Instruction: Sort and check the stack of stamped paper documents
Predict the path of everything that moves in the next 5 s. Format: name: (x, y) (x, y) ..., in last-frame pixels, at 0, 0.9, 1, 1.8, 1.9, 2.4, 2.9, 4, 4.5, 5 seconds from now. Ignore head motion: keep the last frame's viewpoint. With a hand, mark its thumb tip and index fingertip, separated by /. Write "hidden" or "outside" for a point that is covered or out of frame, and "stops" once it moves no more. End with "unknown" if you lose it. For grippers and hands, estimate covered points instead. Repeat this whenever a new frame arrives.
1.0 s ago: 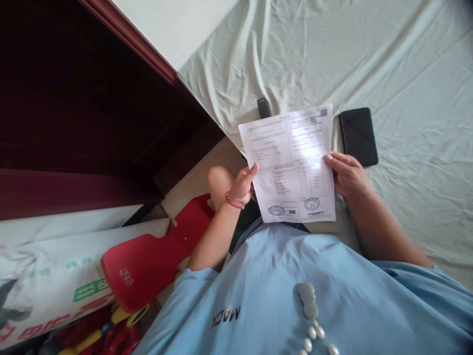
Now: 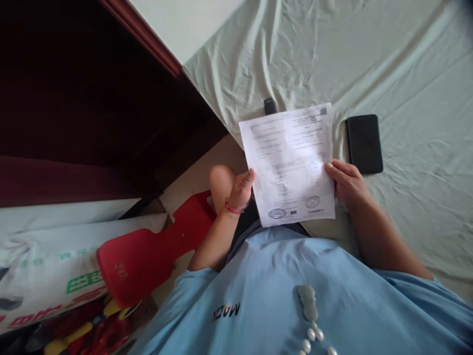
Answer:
stack of stamped white documents: (290, 166) (287, 170) (288, 169) (300, 162) (299, 161) (300, 161) (300, 161) (304, 157) (305, 158) (298, 163)
left hand: (251, 167)/(260, 172) (229, 130)/(237, 138) (237, 131)/(247, 138) (266, 178)/(276, 180) (266, 179)/(273, 176) (262, 179)/(267, 185) (262, 193)/(264, 205) (269, 206)/(262, 216) (264, 201)/(264, 208) (269, 174)/(276, 176)
right hand: (323, 166)/(324, 173) (319, 169)/(321, 173) (322, 166)/(324, 170) (329, 159)/(333, 168) (329, 159)/(333, 169) (331, 158)/(333, 169) (330, 158)/(334, 170) (336, 156)/(335, 164) (335, 156)/(334, 164) (330, 160)/(328, 167)

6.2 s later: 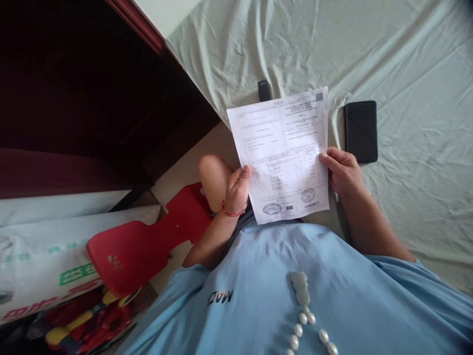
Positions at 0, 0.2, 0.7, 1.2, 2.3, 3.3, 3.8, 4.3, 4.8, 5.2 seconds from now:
stack of stamped white documents: (283, 157) (283, 156) (285, 155) (285, 155) (288, 160) (284, 164) (287, 172) stops
left hand: (248, 166)/(257, 166) (247, 166)/(257, 166) (247, 165)/(259, 165) (248, 164)/(259, 161) (250, 165)/(261, 166) (243, 138)/(254, 140) (249, 142)/(261, 142) (249, 138)/(259, 138) (249, 145)/(261, 143) (265, 176)/(269, 173)
right hand: (318, 155)/(318, 160) (319, 156)/(318, 160) (319, 155)/(319, 160) (323, 151)/(320, 160) (319, 155)/(314, 155) (320, 154)/(318, 161) (325, 150)/(324, 160) (328, 150)/(324, 160) (326, 150)/(322, 160) (324, 149)/(321, 160)

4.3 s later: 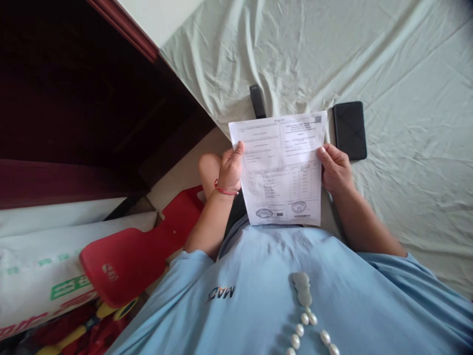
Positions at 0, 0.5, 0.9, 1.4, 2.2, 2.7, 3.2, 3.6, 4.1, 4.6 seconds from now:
left hand: (242, 139)/(253, 139) (243, 146)/(255, 144) (260, 176)/(264, 174) (257, 174)/(260, 172) (261, 173)/(262, 173) (261, 173)/(262, 176) (261, 173)/(262, 175) (261, 173)/(262, 173) (262, 171)/(264, 173) (260, 169)/(264, 175)
right hand: (319, 149)/(316, 159) (318, 149)/(315, 158) (315, 148)/(314, 159) (326, 146)/(334, 151) (319, 152)/(325, 153) (320, 156)/(324, 158) (310, 156)/(309, 156) (311, 156)/(311, 158) (300, 161)/(296, 166) (301, 168)/(296, 166)

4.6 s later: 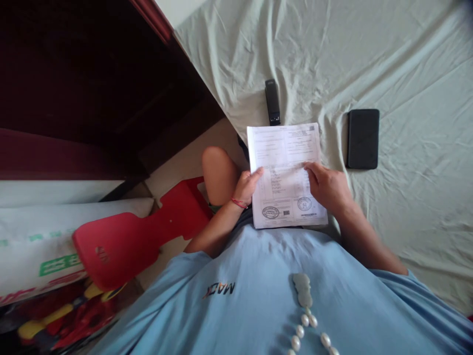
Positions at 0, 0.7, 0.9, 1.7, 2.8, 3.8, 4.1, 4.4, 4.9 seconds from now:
left hand: (266, 167)/(269, 174) (257, 169)/(266, 175) (257, 168)/(266, 174) (260, 170)/(261, 183) (258, 173)/(261, 185) stops
right hand: (308, 171)/(302, 169) (290, 188)/(287, 167) (288, 191)/(286, 168) (287, 181)/(287, 160) (297, 153)/(302, 131) (260, 160)/(255, 143) (282, 147)/(278, 128) (298, 145)/(303, 119) (283, 180)/(282, 157)

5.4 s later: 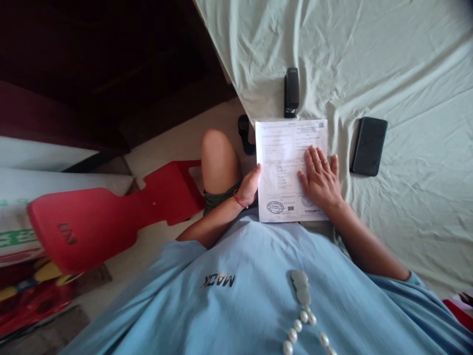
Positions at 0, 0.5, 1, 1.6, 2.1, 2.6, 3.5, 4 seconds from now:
left hand: (261, 163)/(274, 170) (265, 134)/(257, 143) (258, 123)/(257, 127) (260, 124)/(262, 124) (263, 120)/(259, 130) (260, 123)/(258, 129) (263, 127)/(259, 128) (265, 127)/(263, 130)
right hand: (299, 172)/(304, 148) (298, 173)/(303, 149) (297, 173)/(303, 149) (298, 173)/(303, 150) (297, 173)/(304, 149) (298, 173)/(304, 149) (299, 172)/(303, 148) (289, 156)/(289, 132)

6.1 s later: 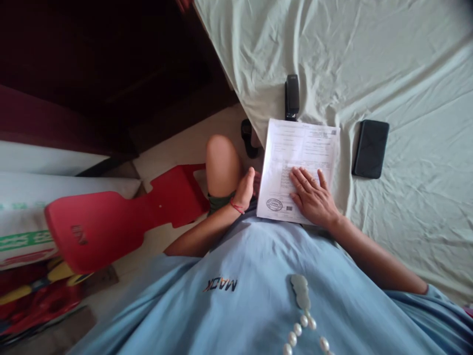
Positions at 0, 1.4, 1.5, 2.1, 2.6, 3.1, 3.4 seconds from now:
left hand: (254, 169)/(265, 183) (265, 178)/(271, 189) (265, 177)/(271, 186) (266, 157)/(263, 170) (265, 160)/(263, 173) (262, 162)/(266, 172) (263, 162)/(269, 171)
right hand: (291, 193)/(291, 172) (298, 194)/(302, 172) (298, 194)/(302, 172) (297, 195)/(301, 172) (308, 181)/(325, 158) (310, 177)/(329, 155) (309, 177)/(323, 157)

